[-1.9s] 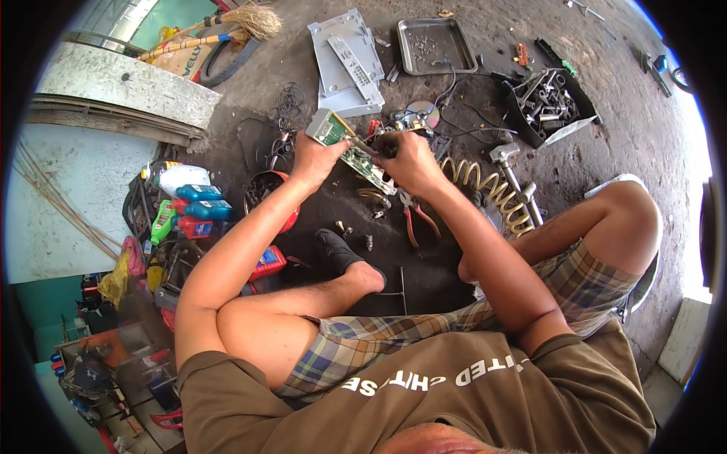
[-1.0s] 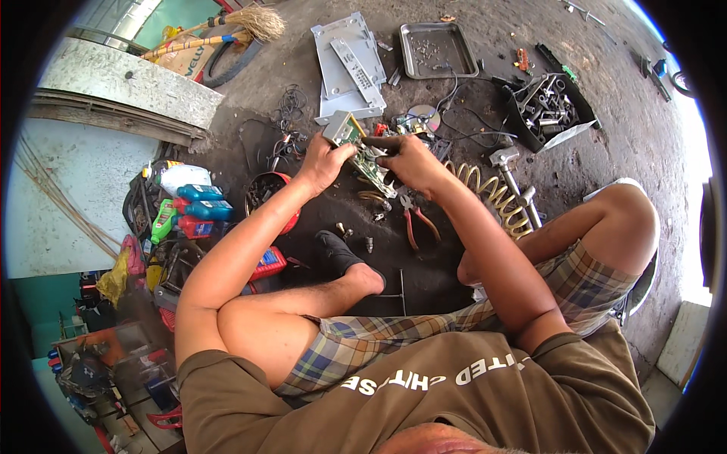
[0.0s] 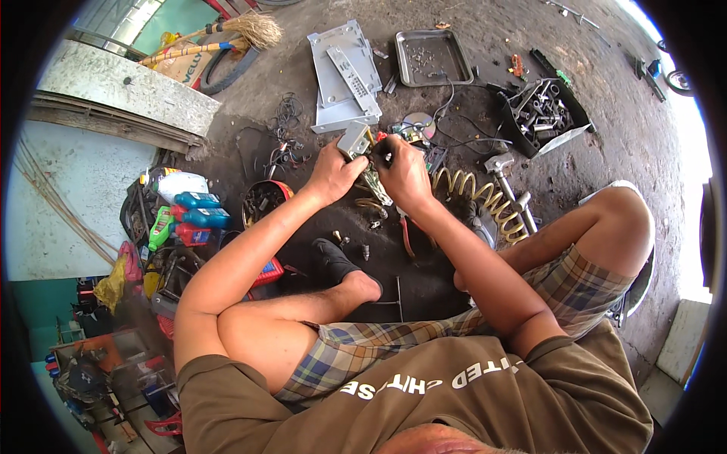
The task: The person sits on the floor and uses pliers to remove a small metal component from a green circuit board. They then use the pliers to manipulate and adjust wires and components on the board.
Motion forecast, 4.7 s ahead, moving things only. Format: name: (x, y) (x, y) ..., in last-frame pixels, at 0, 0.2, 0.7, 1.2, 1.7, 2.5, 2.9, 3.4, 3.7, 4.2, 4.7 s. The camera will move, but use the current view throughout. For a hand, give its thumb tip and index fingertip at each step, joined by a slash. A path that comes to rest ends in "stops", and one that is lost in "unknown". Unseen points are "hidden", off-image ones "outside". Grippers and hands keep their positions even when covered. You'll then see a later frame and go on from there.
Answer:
green circuit board with metal bracket: (366, 161) (365, 161) (364, 161) (363, 162) (363, 162) (355, 163) (350, 158) (354, 151) (346, 154) stops
dark-handled metal pliers: (383, 151) (383, 151) (382, 151) (384, 151) (383, 150) (389, 152) (437, 68) (428, 166) (378, 158) stops
left hand: (364, 159)/(363, 146) (363, 159)/(363, 147) (364, 158)/(364, 148) (362, 158)/(363, 147) (363, 158)/(363, 148) (349, 156)/(350, 151) (340, 149)/(343, 142) (336, 137)/(343, 129) (325, 138)/(334, 131) (327, 141)/(336, 133) (328, 141)/(341, 132)
right hand: (376, 154)/(383, 150) (376, 155)/(383, 153) (375, 157)/(379, 152) (374, 155)/(378, 153) (374, 157)/(380, 154) (381, 154)/(387, 153) (427, 53)/(427, 61) (417, 161)/(412, 166) (374, 164)/(375, 158) (371, 165)/(370, 164) (369, 164)/(365, 170)

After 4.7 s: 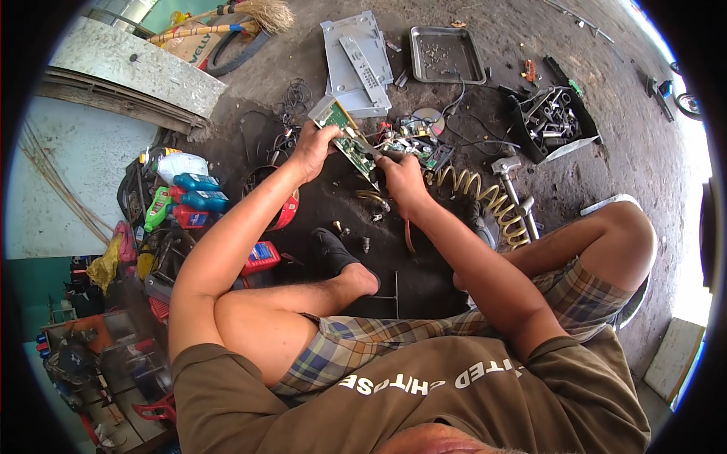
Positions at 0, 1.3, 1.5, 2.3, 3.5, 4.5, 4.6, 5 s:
left hand: (338, 129)/(352, 121) (342, 139)/(353, 130) (345, 136)/(353, 131) (338, 133)/(345, 125) (331, 131)/(340, 123) (329, 131)/(336, 128) (330, 131)/(336, 127) (336, 133)/(344, 126)
right hand: (379, 156)/(373, 162) (376, 156)/(378, 165) (376, 159)/(385, 150) (398, 142)/(387, 150) (384, 148)/(394, 136) (371, 162)/(380, 150) (372, 157)/(379, 147) (381, 149)/(385, 146)

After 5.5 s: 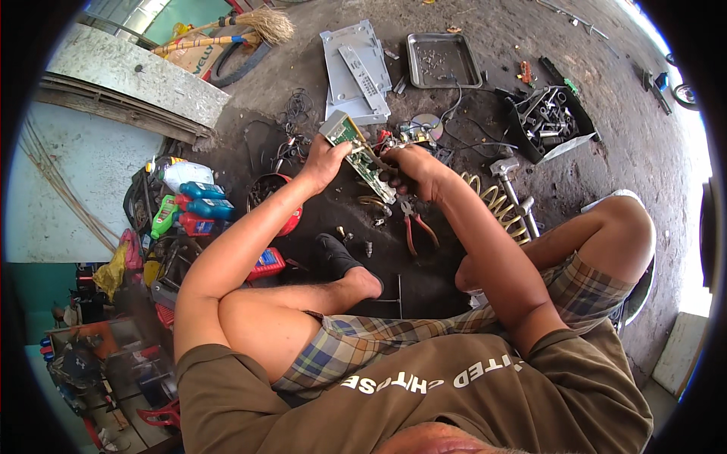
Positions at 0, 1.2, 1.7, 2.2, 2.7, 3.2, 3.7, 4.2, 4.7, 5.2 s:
dark-handled metal pliers: (387, 161) (389, 159) (384, 156) (386, 156) (387, 155) (388, 154) (390, 154) (389, 154) (397, 167) (436, 145)
left hand: (349, 144)/(360, 139) (353, 145)/(360, 142) (356, 146)/(363, 142) (366, 147)/(366, 148) (365, 147)/(369, 143) (366, 146)/(370, 144) (366, 145)/(368, 146) (363, 147)/(367, 145) (352, 143)/(360, 139) (353, 145)/(359, 141)
right hand: (380, 157)/(379, 167) (380, 165)/(377, 169) (375, 161)/(375, 156) (375, 152)/(373, 155) (375, 153)/(375, 158) (375, 156)/(377, 160) (375, 155)/(378, 160) (374, 157)/(376, 161) (391, 177)/(398, 176) (427, 147)/(440, 152)

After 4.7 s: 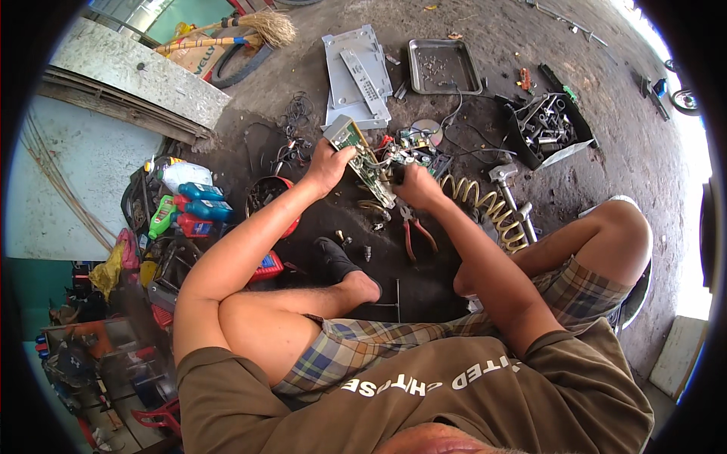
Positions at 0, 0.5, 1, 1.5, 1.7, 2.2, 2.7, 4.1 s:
dark-handled metal pliers: (396, 171) (435, 151) (451, 144) (393, 129) (383, 157) (379, 159) (378, 157) (391, 146)
left hand: (353, 147)/(360, 143) (354, 149)/(360, 145) (352, 150)/(357, 135) (351, 142)/(346, 129) (351, 141)/(348, 131) (352, 146)/(351, 136) (356, 150)/(354, 141) (356, 146)/(348, 142)
right hand: (391, 182)/(398, 180) (427, 152)/(439, 158) (455, 127)/(454, 129) (391, 133)/(390, 137) (381, 162)/(378, 159) (375, 164)/(374, 165) (373, 159)/(369, 168) (402, 133)/(408, 139)

